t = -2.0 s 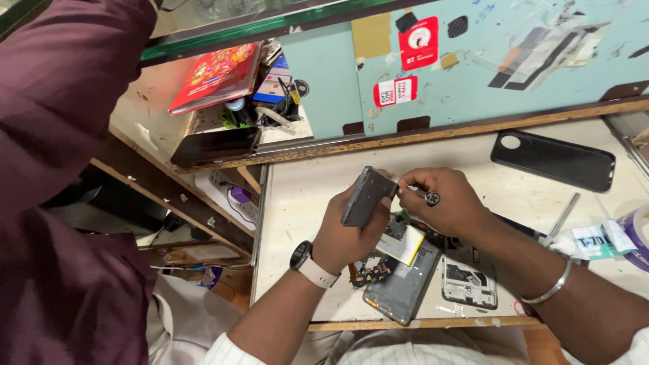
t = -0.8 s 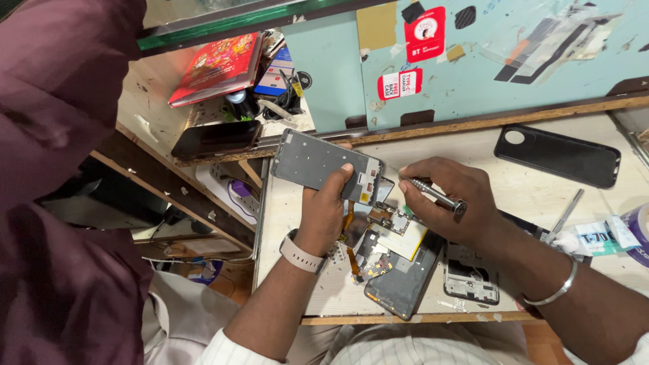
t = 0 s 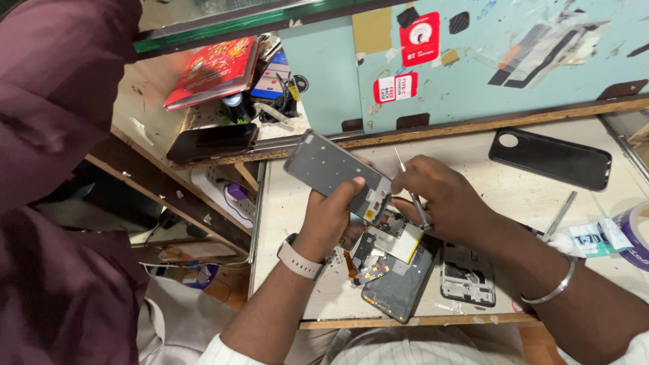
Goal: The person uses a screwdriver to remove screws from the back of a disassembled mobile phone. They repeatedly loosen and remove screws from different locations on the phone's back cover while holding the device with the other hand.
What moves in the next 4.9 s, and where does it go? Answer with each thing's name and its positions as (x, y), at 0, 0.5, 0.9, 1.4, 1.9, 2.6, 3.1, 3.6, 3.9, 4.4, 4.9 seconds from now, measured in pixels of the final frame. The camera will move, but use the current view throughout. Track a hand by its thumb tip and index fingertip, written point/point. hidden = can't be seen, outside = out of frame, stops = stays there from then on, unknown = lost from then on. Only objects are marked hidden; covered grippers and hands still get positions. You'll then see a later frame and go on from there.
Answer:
dark grey phone panel: (338, 175) (353, 174) (354, 176) (356, 178) (359, 181) (363, 187) (349, 175) (355, 181) (358, 183) (366, 187) (366, 189)
silver precision screwdriver: (413, 193) (410, 211) (409, 212) (409, 217) (410, 220) (408, 226) (410, 214) (407, 228) (407, 229) (411, 229) (413, 229)
left hand: (358, 181)/(365, 165) (373, 186)/(376, 190) (369, 189)/(371, 185) (373, 191)/(374, 188) (376, 196)/(373, 193) (381, 205)/(378, 199) (366, 188)/(365, 184) (371, 197)/(369, 193) (375, 198)/(372, 194) (383, 207)/(378, 204) (384, 210)/(382, 206)
right hand: (397, 202)/(400, 189) (404, 220)/(404, 212) (397, 224)/(400, 215) (400, 226)/(402, 219) (402, 232)/(408, 224) (414, 232)/(407, 227) (394, 225)/(396, 213) (408, 229)/(397, 221) (410, 229)/(398, 223) (409, 230)/(410, 226) (415, 234)/(410, 228)

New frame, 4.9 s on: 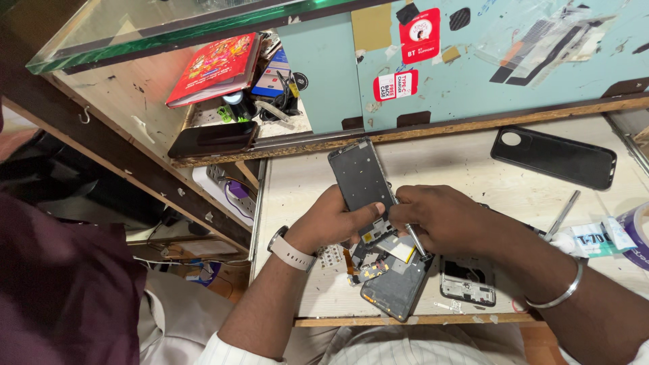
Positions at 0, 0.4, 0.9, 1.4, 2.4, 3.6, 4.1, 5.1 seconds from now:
dark grey phone panel: (363, 188) (364, 172) (368, 178) (369, 176) (357, 163) (323, 153) (327, 154) (328, 156)
silver precision screwdriver: (410, 228) (408, 219) (408, 224) (410, 224) (421, 199) (423, 198) (416, 205) (418, 202)
left hand: (380, 208)/(379, 205) (384, 195)/(381, 201) (384, 205)/(377, 213) (386, 205)/(377, 215) (377, 188)/(370, 209) (351, 165)/(356, 180) (354, 170)/(360, 189) (357, 171)/(361, 194)
right hand: (412, 232)/(406, 227) (397, 227)/(400, 215) (400, 231)/(405, 221) (405, 231)/(409, 223) (389, 197)/(393, 209) (404, 193)/(409, 182) (395, 206)/(399, 195) (398, 202)/(398, 191)

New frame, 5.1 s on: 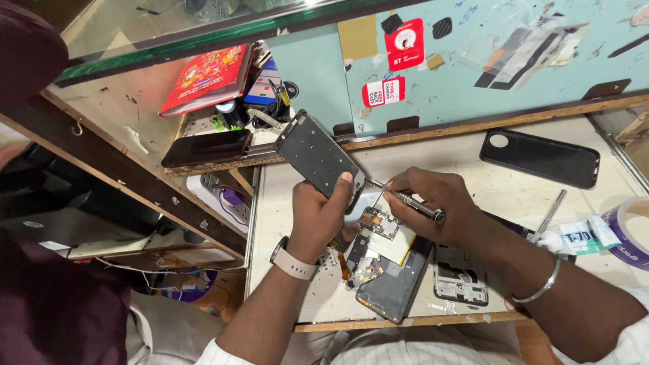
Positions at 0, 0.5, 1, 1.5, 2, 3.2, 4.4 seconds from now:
dark grey phone panel: (320, 159) (323, 158) (315, 171) (328, 163) (347, 171) (354, 176) (333, 164)
silver precision screwdriver: (409, 201) (402, 205) (434, 173) (401, 194) (396, 222) (398, 227) (406, 201)
left hand: (349, 173)/(354, 195) (350, 176)/(356, 196) (346, 185)/(350, 200) (351, 180)/(350, 205) (369, 194)/(362, 213) (370, 200)/(359, 215) (354, 184)/(354, 201)
right hand: (389, 202)/(389, 191) (384, 207)/(384, 195) (419, 169)/(422, 167) (382, 199)/(384, 188) (387, 222)/(388, 211) (389, 228)/(384, 217) (379, 207)/(391, 201)

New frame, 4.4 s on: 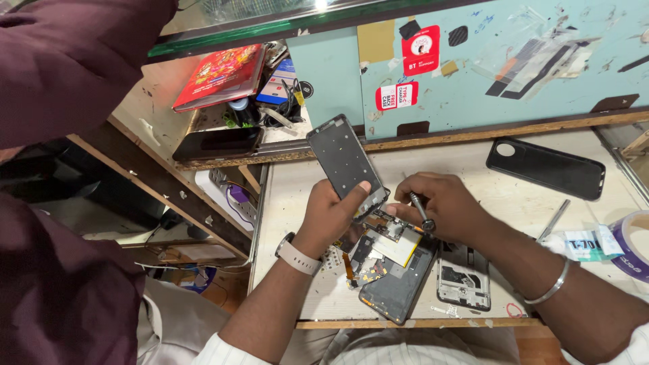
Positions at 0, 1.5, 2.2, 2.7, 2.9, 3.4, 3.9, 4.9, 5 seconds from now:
dark grey phone panel: (347, 165) (354, 168) (338, 159) (345, 162) (351, 165) (371, 176) (377, 178) (417, 201) (418, 202)
silver precision screwdriver: (418, 206) (428, 197) (463, 179) (419, 208) (415, 208) (417, 207) (415, 211) (418, 226) (418, 226)
left hand: (367, 186)/(366, 204) (376, 193)/(370, 211) (359, 181)/(354, 199) (366, 184)/(365, 198) (371, 189)/(370, 204) (384, 199)/(382, 202) (388, 203)/(389, 200) (401, 232)/(407, 197) (401, 232)/(407, 197)
right hand: (390, 210)/(402, 205) (402, 204)/(406, 212) (430, 183)/(426, 187) (407, 209)/(403, 199) (408, 210)/(398, 198) (398, 208)/(398, 204) (404, 213)/(398, 200) (406, 227)/(403, 209) (405, 227)/(403, 210)

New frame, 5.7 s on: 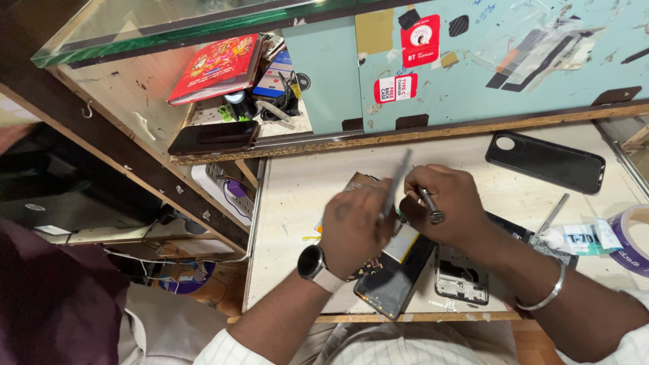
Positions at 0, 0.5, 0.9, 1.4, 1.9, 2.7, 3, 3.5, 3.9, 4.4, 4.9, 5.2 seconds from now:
dark grey phone panel: (394, 186) (325, 153) (327, 154) (327, 157) (332, 158) (337, 162) (345, 163) (351, 164) (337, 160) stops
silver precision screwdriver: (428, 201) (435, 189) (433, 193) (420, 205) (419, 206) (419, 208) (428, 198) (410, 208) (423, 199) (423, 218) (414, 219) (413, 218)
left hand: (389, 208)/(385, 187) (349, 167)/(355, 177) (351, 170)/(359, 177) (352, 170)/(358, 186) (356, 170)/(362, 185) (359, 176)/(365, 187) (368, 179)/(373, 189) (375, 187)/(373, 205) (359, 178)/(359, 200) (359, 171)/(363, 194) stops
right hand: (409, 204)/(409, 190) (420, 187)/(415, 185) (409, 180)/(407, 177) (398, 200)/(398, 187) (397, 201)/(395, 190) (401, 202)/(396, 186) (400, 189)/(402, 177) (406, 201)/(396, 187) (409, 186)/(402, 173) (399, 218)/(395, 204) (392, 221)/(387, 207) (390, 220)/(386, 207)

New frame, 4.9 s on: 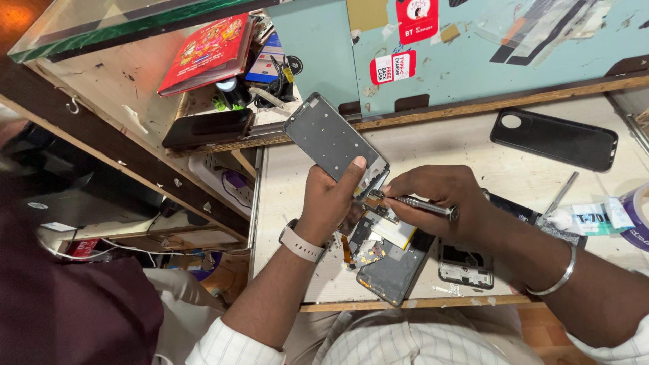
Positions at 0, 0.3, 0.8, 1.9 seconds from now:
silver precision screwdriver: (418, 205) (416, 205) (428, 191) (426, 194)
left hand: (361, 158)/(365, 181) (360, 158)/(363, 179) (361, 160)/(365, 179) (363, 164)/(372, 166)
right hand: (395, 208)/(389, 194) (392, 207)/(388, 193) (401, 190)/(398, 180) (402, 187)/(400, 170)

